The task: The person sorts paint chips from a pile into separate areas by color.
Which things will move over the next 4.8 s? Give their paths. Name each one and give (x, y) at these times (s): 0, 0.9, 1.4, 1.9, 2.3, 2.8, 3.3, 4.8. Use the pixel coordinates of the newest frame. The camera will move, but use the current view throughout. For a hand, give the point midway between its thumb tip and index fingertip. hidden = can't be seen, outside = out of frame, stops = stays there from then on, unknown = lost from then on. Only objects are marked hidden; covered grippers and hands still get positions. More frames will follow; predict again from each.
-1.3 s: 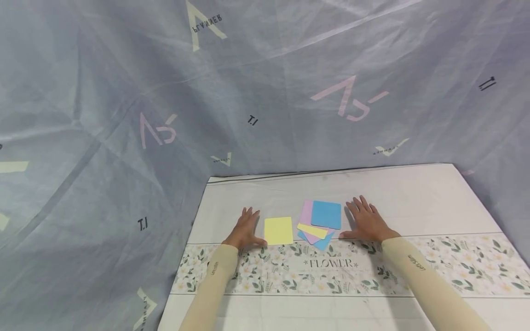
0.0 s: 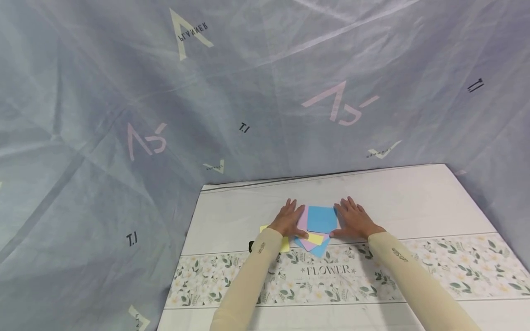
blue square paint chip: (322, 219) (322, 220) (322, 219) (322, 219) (323, 220) (326, 219) (338, 222) (359, 227)
left hand: (307, 220) (312, 217) (312, 218) (312, 219) (312, 220) (316, 220) (326, 223) (347, 230)
right hand: (335, 220) (335, 220) (335, 220) (335, 221) (335, 221) (339, 221) (351, 222) (372, 228)

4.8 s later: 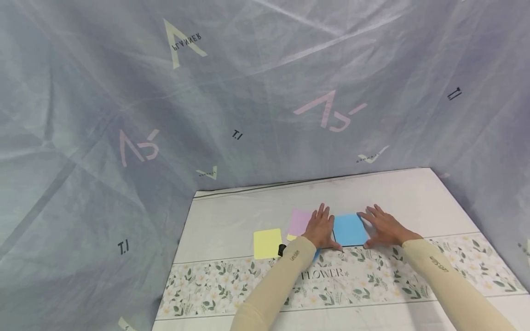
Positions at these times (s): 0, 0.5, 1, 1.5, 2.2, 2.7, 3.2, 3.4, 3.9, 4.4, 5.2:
left hand: (339, 233) (340, 234) (340, 235) (340, 235) (325, 228) (303, 224) (295, 223) stops
right hand: (363, 230) (363, 231) (364, 232) (363, 233) (384, 231) (378, 224) (342, 219) (332, 222) (318, 226) stops

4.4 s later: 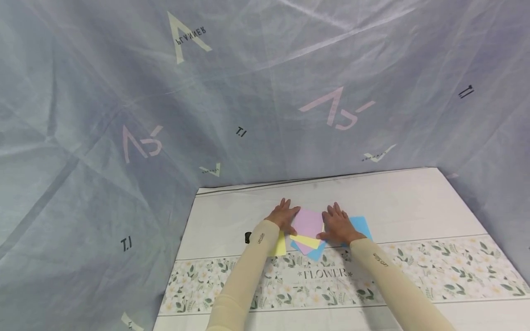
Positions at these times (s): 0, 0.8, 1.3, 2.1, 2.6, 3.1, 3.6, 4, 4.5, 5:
pink square paint chip: (309, 222) (308, 223) (308, 223) (308, 224) (316, 228) (324, 237) (333, 246) (340, 256) (347, 267) (352, 279)
left hand: (299, 221) (299, 220) (299, 220) (297, 224) (305, 230) (312, 238) (321, 248) (325, 259) (332, 270) (338, 283)
right hand: (321, 226) (321, 226) (319, 226) (320, 226) (329, 230) (337, 237) (346, 246) (353, 257) (359, 269) (365, 280)

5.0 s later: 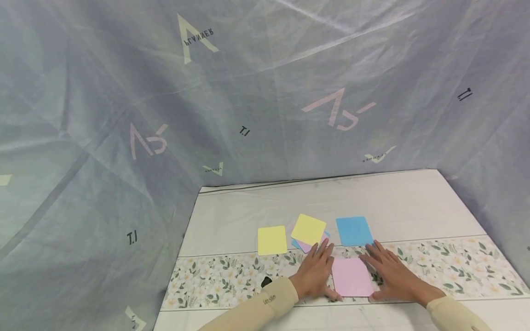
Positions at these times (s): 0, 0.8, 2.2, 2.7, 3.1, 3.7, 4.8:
left hand: (338, 280) (339, 282) (306, 237) (296, 228) (297, 225) stops
right hand: (365, 278) (367, 279) (391, 244) (345, 232) (326, 233) (323, 235) (320, 234)

